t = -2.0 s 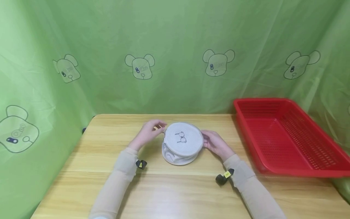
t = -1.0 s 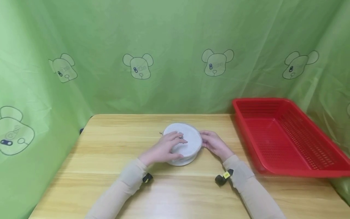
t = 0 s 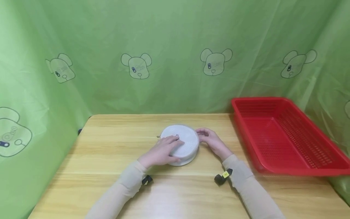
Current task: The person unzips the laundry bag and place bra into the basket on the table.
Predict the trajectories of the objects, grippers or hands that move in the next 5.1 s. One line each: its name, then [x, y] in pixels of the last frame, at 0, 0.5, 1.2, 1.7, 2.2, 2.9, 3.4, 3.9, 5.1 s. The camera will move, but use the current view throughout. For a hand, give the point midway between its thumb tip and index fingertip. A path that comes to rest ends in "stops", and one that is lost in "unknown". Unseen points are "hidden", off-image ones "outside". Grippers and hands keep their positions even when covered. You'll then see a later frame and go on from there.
left hand: [191, 150] [190, 151] [189, 151] [189, 149] [189, 145] [184, 138] [180, 136] [175, 130] [160, 125]

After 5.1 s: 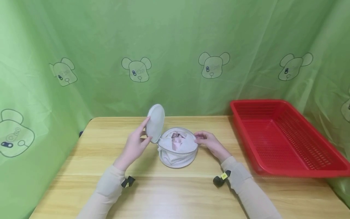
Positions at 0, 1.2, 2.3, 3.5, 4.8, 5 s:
left hand: [159, 127] [147, 127] [140, 129] [135, 138] [135, 148] [135, 148]

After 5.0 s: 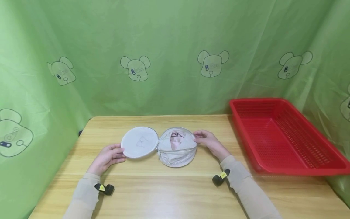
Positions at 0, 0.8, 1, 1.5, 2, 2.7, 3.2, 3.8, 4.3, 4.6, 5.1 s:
left hand: [134, 147] [131, 148] [130, 147] [129, 145] [134, 140] [158, 141] [169, 151] [172, 153] stops

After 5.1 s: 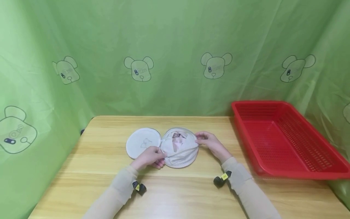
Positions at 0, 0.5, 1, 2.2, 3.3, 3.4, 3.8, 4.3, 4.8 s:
right hand: [203, 138] [204, 135] [205, 126] [182, 133] [184, 144] stops

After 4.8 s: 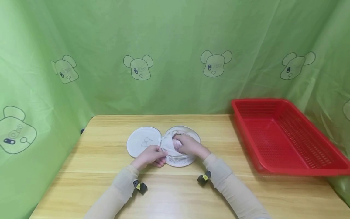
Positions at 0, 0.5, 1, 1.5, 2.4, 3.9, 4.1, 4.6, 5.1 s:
folded pink bra: [177, 144] [177, 142] [177, 141] [177, 138] [175, 133] [180, 127] [180, 126] [182, 123] [182, 121]
right hand: [185, 145] [184, 143] [185, 142] [184, 139] [185, 133] [189, 124] [190, 124] [191, 121] [191, 120]

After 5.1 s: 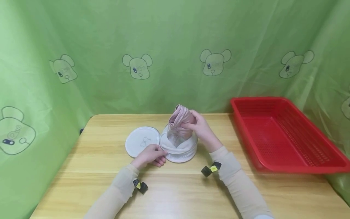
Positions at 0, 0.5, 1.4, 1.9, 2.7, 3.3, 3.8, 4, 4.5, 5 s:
folded pink bra: [182, 120] [183, 117] [187, 112] [197, 108] [218, 104] [229, 103] [234, 102] [236, 102] [243, 102] [248, 101]
right hand: [191, 119] [191, 116] [196, 110] [205, 106] [226, 103] [236, 101] [241, 100] [243, 100] [249, 100] [255, 99]

